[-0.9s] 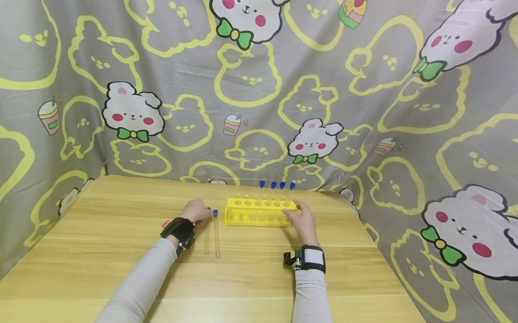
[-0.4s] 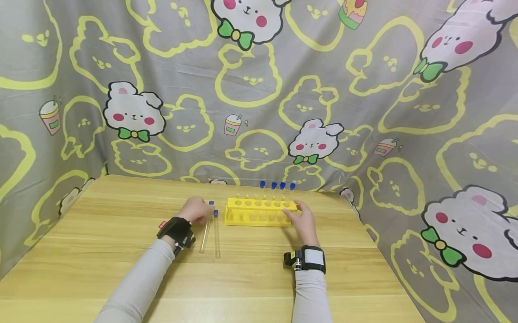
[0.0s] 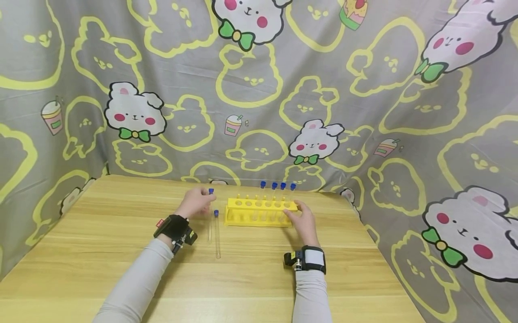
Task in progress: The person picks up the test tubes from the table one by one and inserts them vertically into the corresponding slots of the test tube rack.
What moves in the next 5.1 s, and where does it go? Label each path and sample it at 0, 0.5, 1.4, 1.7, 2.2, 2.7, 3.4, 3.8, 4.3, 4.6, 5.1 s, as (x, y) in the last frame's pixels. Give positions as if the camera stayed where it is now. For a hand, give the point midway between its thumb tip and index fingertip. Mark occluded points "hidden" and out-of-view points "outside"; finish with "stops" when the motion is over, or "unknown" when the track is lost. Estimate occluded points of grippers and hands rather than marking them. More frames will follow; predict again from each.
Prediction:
clear test tube with blue cap: (210, 215) (214, 203) (232, 188) (241, 188) (248, 197) (250, 202) stops
left hand: (216, 199) (217, 187) (238, 172) (244, 172) (253, 181) (254, 189) (255, 190) (249, 189) (229, 192) (221, 209) (221, 221)

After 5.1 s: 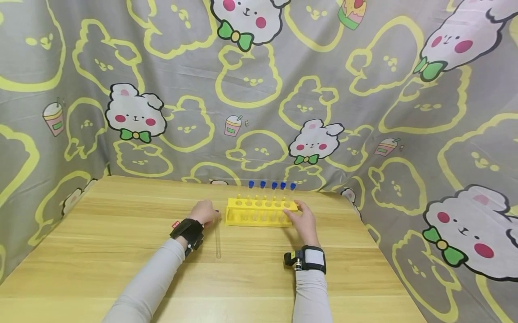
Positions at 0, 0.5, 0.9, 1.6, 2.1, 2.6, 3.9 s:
clear test tube with blue cap: (218, 235) (215, 235) (213, 228) (217, 210) (224, 194) (234, 193) (243, 204)
left hand: (221, 221) (221, 220) (221, 214) (225, 191) (232, 175) (237, 173) (245, 189)

